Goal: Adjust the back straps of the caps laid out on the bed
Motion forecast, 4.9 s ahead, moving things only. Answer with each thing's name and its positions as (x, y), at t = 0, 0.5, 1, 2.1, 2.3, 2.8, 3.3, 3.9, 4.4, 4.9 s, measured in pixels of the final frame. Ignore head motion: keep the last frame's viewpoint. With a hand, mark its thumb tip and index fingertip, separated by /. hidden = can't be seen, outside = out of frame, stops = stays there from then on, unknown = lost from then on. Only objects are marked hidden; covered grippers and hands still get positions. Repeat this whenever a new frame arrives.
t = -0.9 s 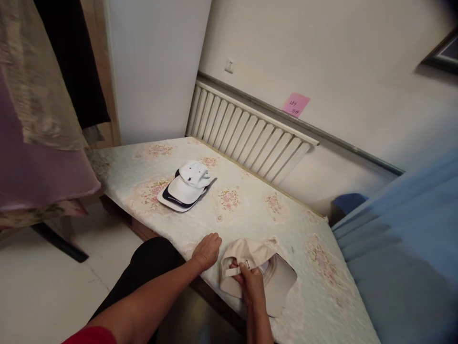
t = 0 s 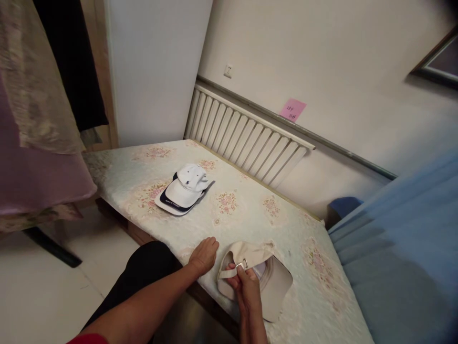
beige baseball cap: (256, 273) (256, 272) (256, 270) (257, 270) (257, 270) (255, 266) (251, 266) (253, 246) (247, 246) (247, 246)
left hand: (213, 251)/(216, 252) (213, 251)/(216, 252) (213, 251)/(216, 252) (213, 251)/(216, 252) (213, 251)/(216, 252) (213, 251)/(216, 252) (213, 249)/(216, 252) (244, 272)/(247, 275) (233, 246)/(235, 240) (230, 238)/(232, 228)
right hand: (238, 263)/(236, 263) (241, 260)/(239, 261) (245, 259)/(244, 260) (252, 253)/(247, 255) (250, 252)/(247, 252) (258, 251)/(256, 250) (263, 249)/(265, 252) (262, 252)/(263, 251) (263, 254)/(259, 244) (263, 254)/(265, 243)

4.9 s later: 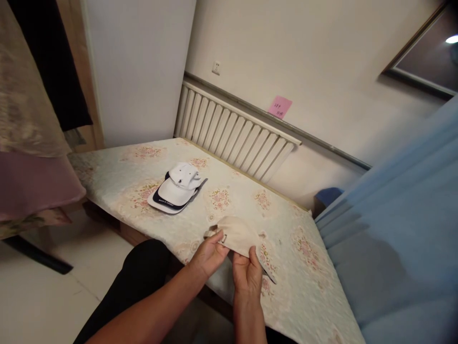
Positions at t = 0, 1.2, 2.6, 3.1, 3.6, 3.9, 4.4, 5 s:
beige baseball cap: (240, 237) (245, 239) (246, 240) (250, 240) (254, 240) (254, 241) (249, 236) (247, 242)
left hand: (224, 231)/(225, 223) (232, 232)/(229, 224) (238, 232)/(238, 221) (246, 234)/(244, 224) (256, 240)/(252, 232) (251, 232)/(248, 229) (229, 219)/(238, 218) (228, 222)/(231, 217)
right hand: (254, 244)/(255, 233) (261, 245)/(266, 235) (263, 248)/(266, 238) (263, 244)/(259, 231) (253, 240)/(245, 241) (258, 240)/(249, 242) (267, 241)/(268, 234) (272, 247)/(275, 239)

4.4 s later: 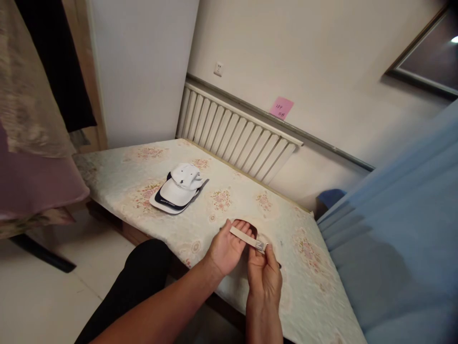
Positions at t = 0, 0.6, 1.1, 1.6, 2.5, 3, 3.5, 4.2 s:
beige baseball cap: (250, 236) (248, 243) (247, 243) (250, 245) (253, 247) (245, 241) (244, 245) (246, 245)
left hand: (230, 219)/(239, 219) (229, 222)/(232, 218) (231, 225)/(234, 218) (233, 224)/(238, 219) (242, 233)/(247, 230) (229, 227)/(232, 221) (241, 239)/(247, 236) (240, 241)/(244, 230)
right hand: (268, 241)/(269, 235) (273, 248)/(276, 239) (272, 247)/(272, 238) (280, 250)/(278, 241) (264, 248)/(257, 247) (270, 249)/(274, 236) (256, 250)/(255, 242) (260, 252)/(264, 241)

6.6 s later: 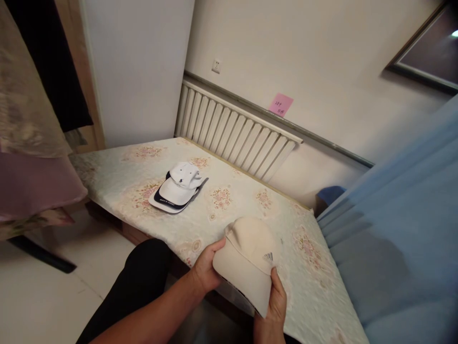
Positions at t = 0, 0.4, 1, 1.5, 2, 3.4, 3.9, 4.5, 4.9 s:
beige baseball cap: (247, 258) (245, 262) (240, 259) (237, 253) (248, 257) (238, 267) (234, 269) (236, 269) (242, 264)
left hand: (229, 240)/(241, 244) (229, 240)/(245, 251) (227, 237)/(242, 248) (225, 233)/(239, 240) (236, 234)/(243, 240) (245, 279)/(240, 281) unknown
right hand: (272, 265)/(259, 256) (271, 264)/(256, 257) (265, 271)/(256, 264) (253, 298)/(257, 274) (279, 278)/(272, 289) (264, 258)/(261, 263) (259, 258)/(255, 266) (262, 260)/(259, 267) (275, 256)/(273, 264)

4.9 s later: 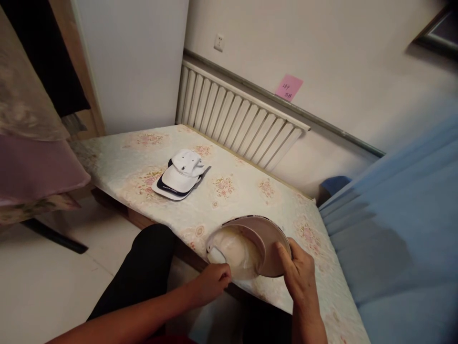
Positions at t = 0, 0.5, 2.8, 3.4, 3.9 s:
beige baseball cap: (245, 248) (253, 244) (239, 251) (276, 239) (288, 213)
left hand: (229, 279)/(229, 285) (230, 257)/(227, 265) (227, 240)/(236, 246) (221, 227)/(224, 223) (221, 227)/(224, 221)

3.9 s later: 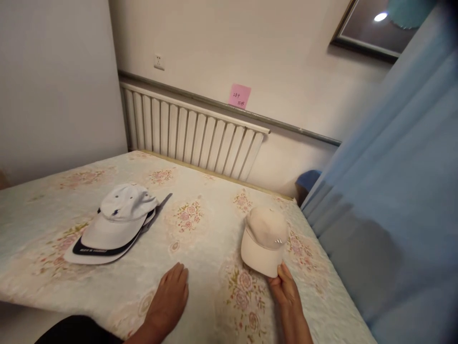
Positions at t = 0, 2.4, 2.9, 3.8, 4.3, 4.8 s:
beige baseball cap: (264, 239) (258, 226) stops
right hand: (276, 284)/(282, 266) (267, 248)/(266, 247) (258, 244)/(257, 249) (257, 245)/(258, 252) (252, 253)/(251, 258) unknown

